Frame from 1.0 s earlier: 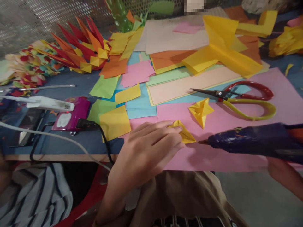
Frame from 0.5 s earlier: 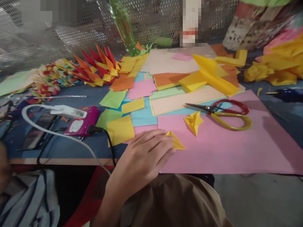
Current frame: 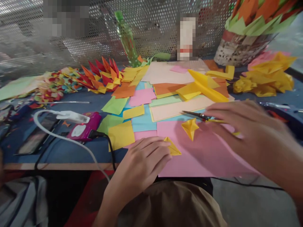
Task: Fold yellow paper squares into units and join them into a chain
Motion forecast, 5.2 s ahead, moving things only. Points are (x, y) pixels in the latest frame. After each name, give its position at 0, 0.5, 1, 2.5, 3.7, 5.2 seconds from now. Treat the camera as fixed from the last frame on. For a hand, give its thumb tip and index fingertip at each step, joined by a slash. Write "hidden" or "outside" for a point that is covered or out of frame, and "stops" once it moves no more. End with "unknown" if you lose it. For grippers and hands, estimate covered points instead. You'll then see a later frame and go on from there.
folded yellow paper unit: (171, 146) (170, 147) (170, 147) (168, 146) (167, 146) (165, 147)
folded yellow paper unit: (190, 128) (190, 128) (204, 144) (180, 150) (179, 150) (181, 149)
left hand: (170, 157)/(173, 155) (170, 157)/(172, 154) (170, 156)/(172, 154) (169, 148)/(170, 151) (165, 155)/(169, 152) (180, 179)/(179, 153)

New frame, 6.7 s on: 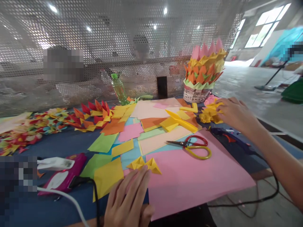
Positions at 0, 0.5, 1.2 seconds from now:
folded yellow paper unit: hidden (190, 161) (174, 179)
left hand: (145, 198)/(148, 173) (170, 193)/(168, 169) (186, 214)/(188, 206)
right hand: (214, 111)/(215, 104) (208, 171)/(202, 173) (183, 186)/(177, 186)

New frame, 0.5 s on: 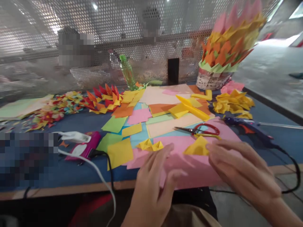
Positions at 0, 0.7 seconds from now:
folded yellow paper unit: (198, 147) (179, 161)
left hand: (175, 172)/(175, 151) (189, 191)/(192, 185)
right hand: (217, 158)/(211, 158) (189, 168)/(183, 167)

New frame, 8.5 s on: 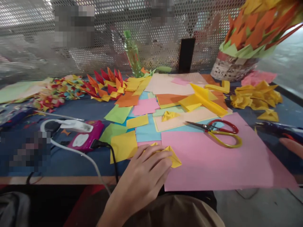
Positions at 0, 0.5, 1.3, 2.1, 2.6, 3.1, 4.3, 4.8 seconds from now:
folded yellow paper unit: (169, 116) (164, 115) (199, 150) (198, 148) (194, 153) (185, 156) (186, 158) (187, 158)
left hand: (169, 166)/(174, 165) (168, 167)/(171, 167) (173, 165)/(175, 165) (174, 164)/(176, 164) (174, 165)/(176, 165) (174, 164)/(175, 166) (176, 156)/(177, 160) (177, 156)/(177, 159)

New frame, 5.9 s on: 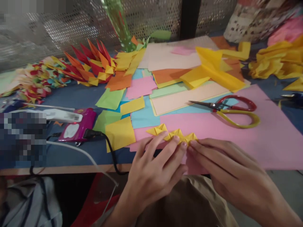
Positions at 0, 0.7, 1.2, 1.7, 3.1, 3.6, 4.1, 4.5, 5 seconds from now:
folded yellow paper unit: (159, 130) (157, 130) (153, 129) (153, 129) (152, 132) stops
folded yellow paper unit: (176, 135) (174, 135) (170, 132) (169, 132) (169, 130) stops
folded yellow paper unit: (190, 138) (194, 142) (188, 138) (188, 139) hidden (189, 132) stops
folded yellow paper unit: hidden hidden hidden hidden (209, 147) (204, 147) (208, 150) (207, 156) (202, 156)
left hand: (181, 161)/(185, 145) (174, 155)/(185, 145) (168, 151)/(176, 137) (167, 151)/(179, 138) (204, 154)/(205, 140) (206, 151)/(207, 144) (205, 153)/(207, 159) (201, 152)/(203, 160) (196, 149)/(200, 160)
right hand: (211, 162)/(191, 152) (263, 118)/(249, 103) unknown

